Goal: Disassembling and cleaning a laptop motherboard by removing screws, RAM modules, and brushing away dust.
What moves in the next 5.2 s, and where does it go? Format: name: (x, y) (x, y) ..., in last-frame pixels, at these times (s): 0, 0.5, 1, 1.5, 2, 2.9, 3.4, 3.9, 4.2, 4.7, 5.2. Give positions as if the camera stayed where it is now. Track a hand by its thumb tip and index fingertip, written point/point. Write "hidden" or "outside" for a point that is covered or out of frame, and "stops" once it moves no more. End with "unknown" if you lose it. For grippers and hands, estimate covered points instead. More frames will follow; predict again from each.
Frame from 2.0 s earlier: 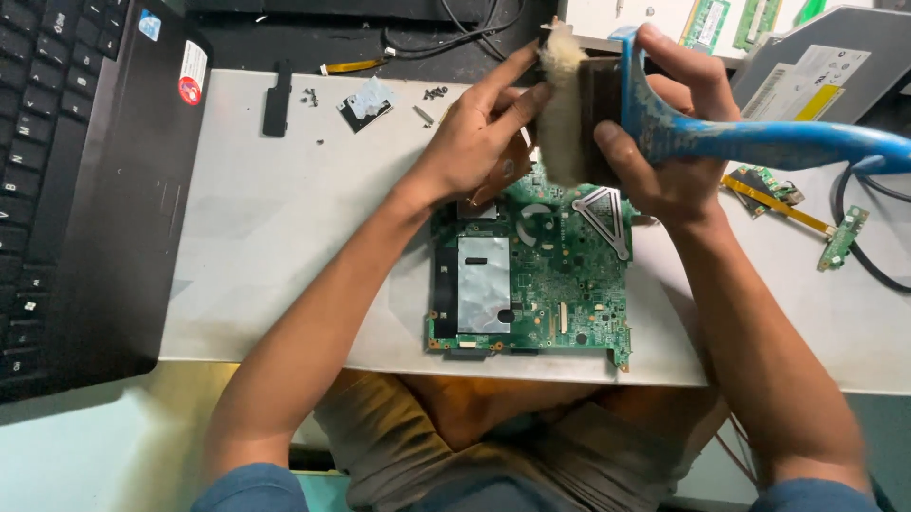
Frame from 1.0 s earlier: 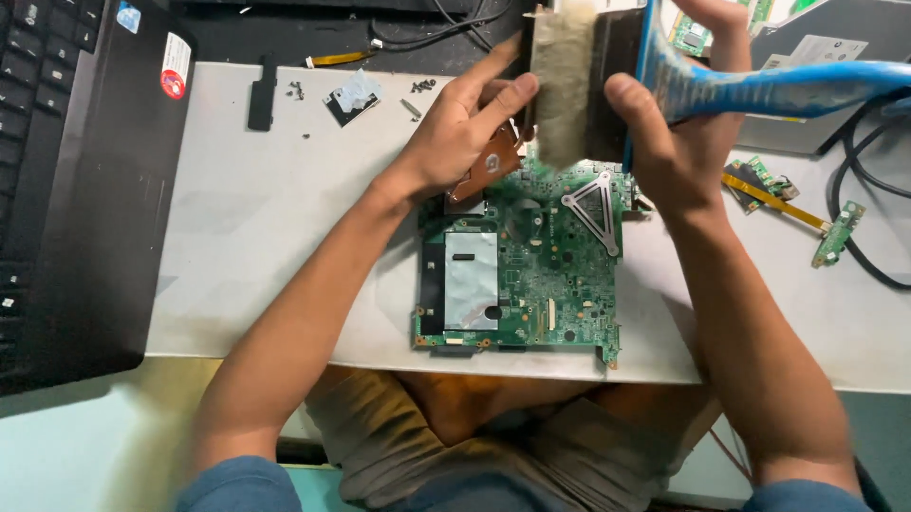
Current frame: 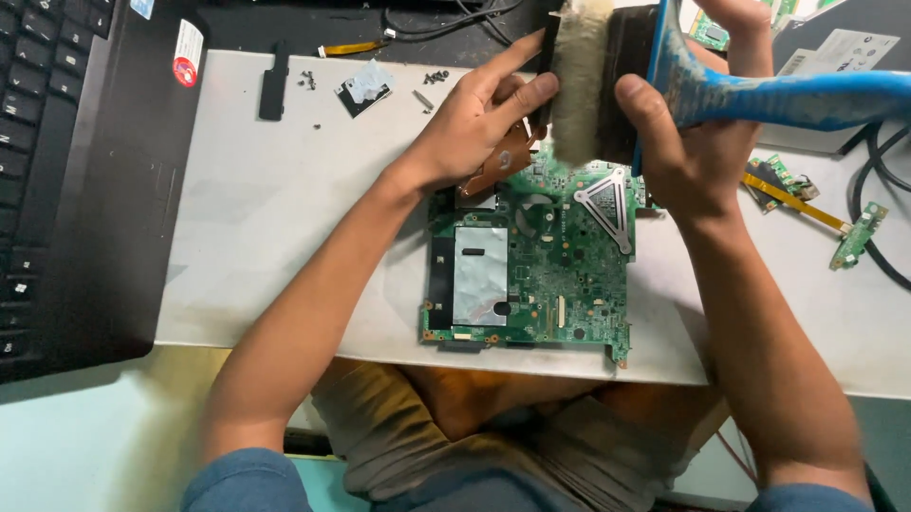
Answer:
wide paintbrush with blue handle: (686, 88) (677, 74) (675, 77) (666, 74) (660, 83) (720, 56) (720, 53) (705, 46) (704, 48) (701, 53) (713, 49)
left hand: (549, 93)/(557, 29) (541, 87)/(546, 26) (541, 83)/(546, 25) (540, 73)/(546, 12) (538, 84)/(542, 16) (548, 98)/(549, 49) (550, 100)/(552, 51) (538, 77)/(565, 27) (531, 78)/(566, 58) (531, 77)/(560, 94) (529, 59)/(562, 35)
right hand: (628, 87)/outside (627, 85)/(673, 1) (621, 86)/outside (631, 93)/outside (620, 96)/outside (653, 50)/outside (665, 46)/outside (663, 54)/outside (664, 55)/outside (652, 57)/outside (674, 49)/outside

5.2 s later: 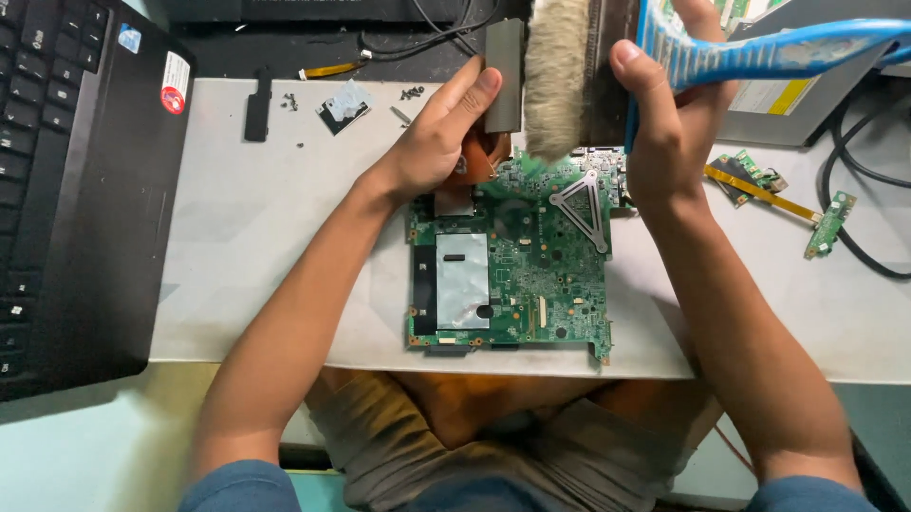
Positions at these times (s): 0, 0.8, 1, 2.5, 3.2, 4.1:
wide paintbrush with blue handle: (666, 60) (652, 66) (648, 70) (682, 55) (670, 64) (658, 54)
copper heatsink with grey fins: (495, 114) (499, 122) (499, 123) (517, 151) (511, 141) (515, 140)
left hand: (492, 78)/(527, 52) (499, 95)/(515, 61) (500, 92)/(533, 65) (524, 125)/(509, 145) (516, 115)/(505, 133) (518, 109)/(532, 134)
right hand: (630, 61)/outside (620, 70)/outside (614, 74)/outside (648, 53)/outside (628, 63)/outside (624, 62)/(640, 1)

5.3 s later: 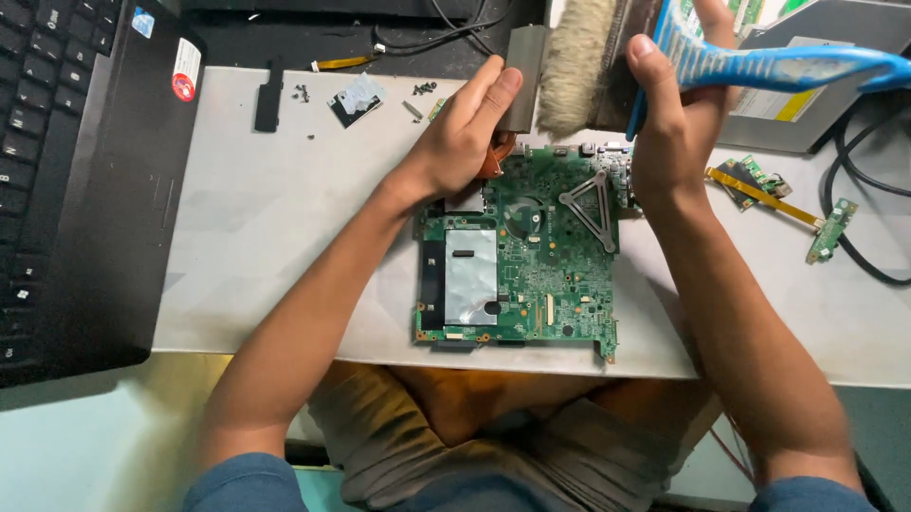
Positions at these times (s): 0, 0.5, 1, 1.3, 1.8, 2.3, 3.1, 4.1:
wide paintbrush with blue handle: (680, 60) (645, 76) (657, 74) (652, 75) (650, 77) (652, 82) (669, 74) (668, 72)
copper heatsink with grey fins: (512, 114) (505, 112) (512, 115) (511, 114) (515, 115) (519, 120) (519, 119) (502, 97)
left hand: (513, 81)/(514, 109) (503, 75)/(497, 107) (510, 85)/(499, 113) (510, 84)/(500, 113) (513, 93)/(505, 104) (518, 97)/(503, 109) (520, 97)/(508, 117) (500, 71)/(500, 94)
right hand: (642, 61)/outside (607, 98)/(623, 8) (623, 91)/(644, 3) (617, 92)/(638, 6) (613, 95)/(641, 7) (611, 103)/(638, 8) (626, 89)/outside (619, 89)/(657, 2)

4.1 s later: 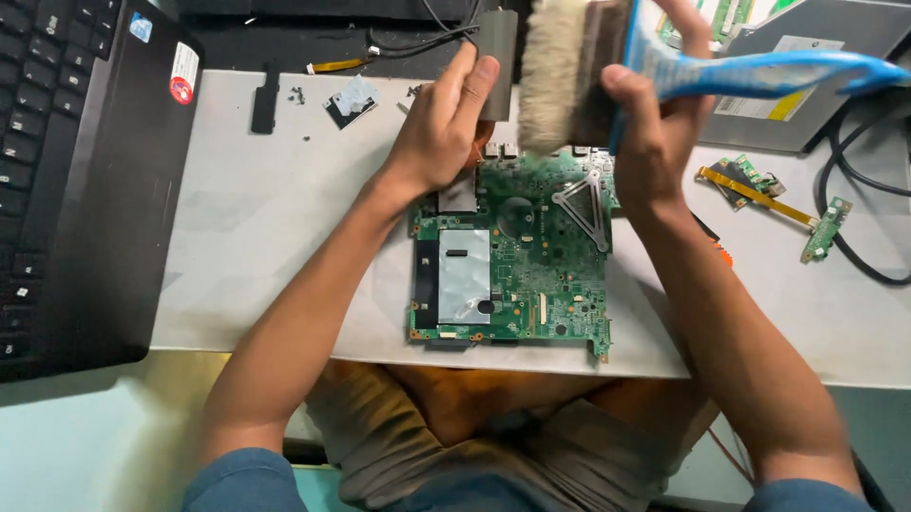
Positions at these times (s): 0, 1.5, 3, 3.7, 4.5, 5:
wide paintbrush with blue handle: (655, 71) (626, 82) (636, 78) stops
copper heatsink with grey fins: (492, 97) (490, 108) (499, 117) (497, 118) (499, 121) (502, 125)
left hand: (489, 71)/(491, 94) (497, 82)/(489, 95) (504, 88)/(483, 120) (507, 91)/(488, 121) (513, 98)/(486, 125) (516, 106)/(488, 130)
right hand: (607, 88)/(643, 2) (584, 92)/(623, 11) (599, 90)/(623, 14) (600, 86)/(628, 16) stops

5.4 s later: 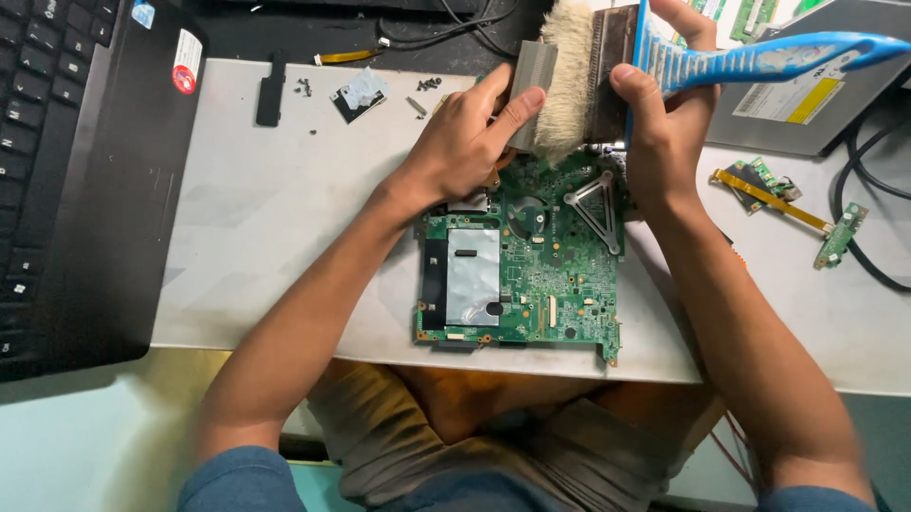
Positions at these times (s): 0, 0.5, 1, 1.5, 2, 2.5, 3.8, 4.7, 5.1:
wide paintbrush with blue handle: (663, 68) (661, 61) (647, 77) (698, 53) (655, 78) (665, 68) (672, 54) (701, 58) (679, 74)
copper heatsink with grey fins: (522, 122) (517, 121) (510, 110) (523, 122) (517, 128) (521, 127) (517, 118) (540, 116) (520, 115)
left hand: (534, 97)/(519, 119) (527, 96)/(516, 113) (520, 85)/(505, 110) (530, 103)/(500, 124) (527, 108)/(519, 88) (538, 133)/(532, 63) (529, 104)/(534, 57) (540, 96)/(520, 80) (518, 74)/(521, 82)
right hand: (626, 80)/(655, 10) (625, 71)/(663, 4) (608, 91)/(637, 10) (656, 68)/outside (607, 87)/(656, 4) (619, 76)/outside (642, 66)/(667, 7) (651, 67)/outside (626, 82)/outside

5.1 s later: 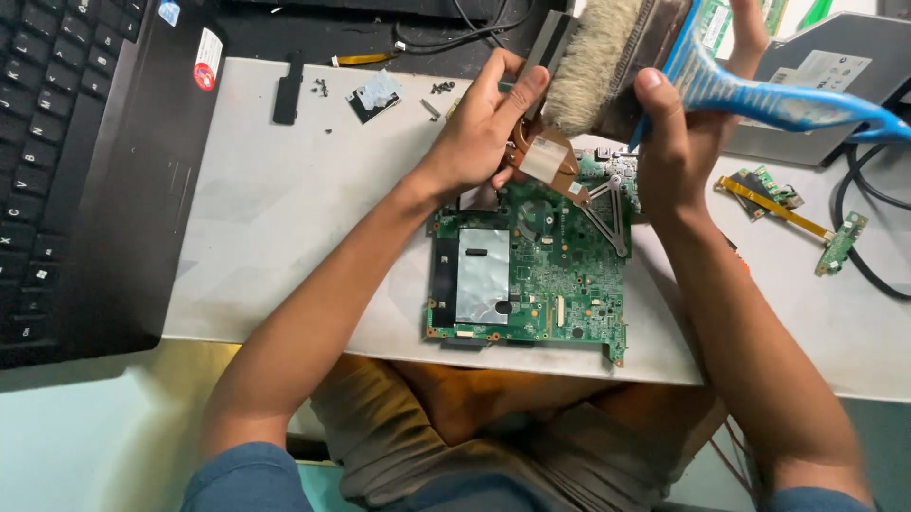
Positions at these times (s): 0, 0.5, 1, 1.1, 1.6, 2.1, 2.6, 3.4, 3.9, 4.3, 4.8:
wide paintbrush with blue handle: (695, 80) (675, 82) (657, 105) (649, 111) (617, 122) (733, 60) (664, 95) (658, 104) (675, 93) (648, 98) (670, 86)
copper heatsink with grey fins: (535, 117) (523, 106) (516, 113) (514, 113) (506, 104) (533, 133) (520, 117) (518, 112) (527, 130) (513, 116) (522, 122)
left hand: (537, 76)/(537, 85) (520, 59)/(521, 72) (514, 57)/(524, 94) (513, 56)/(521, 95) (496, 46)/(528, 67) (533, 75)/(531, 120) (513, 61)/(543, 82) (511, 53)/(538, 53) (526, 72)/(532, 115) (512, 57)/(546, 79) (513, 67)/(552, 84)
right hand: (642, 87)/outside (634, 88)/outside (601, 91)/(697, 15) (598, 95)/(698, 22) (572, 133)/(619, 39) (698, 57)/outside (626, 98)/(692, 8) (613, 109)/(679, 15) (635, 86)/(715, 11) (617, 107)/(671, 11) (635, 90)/(692, 3)

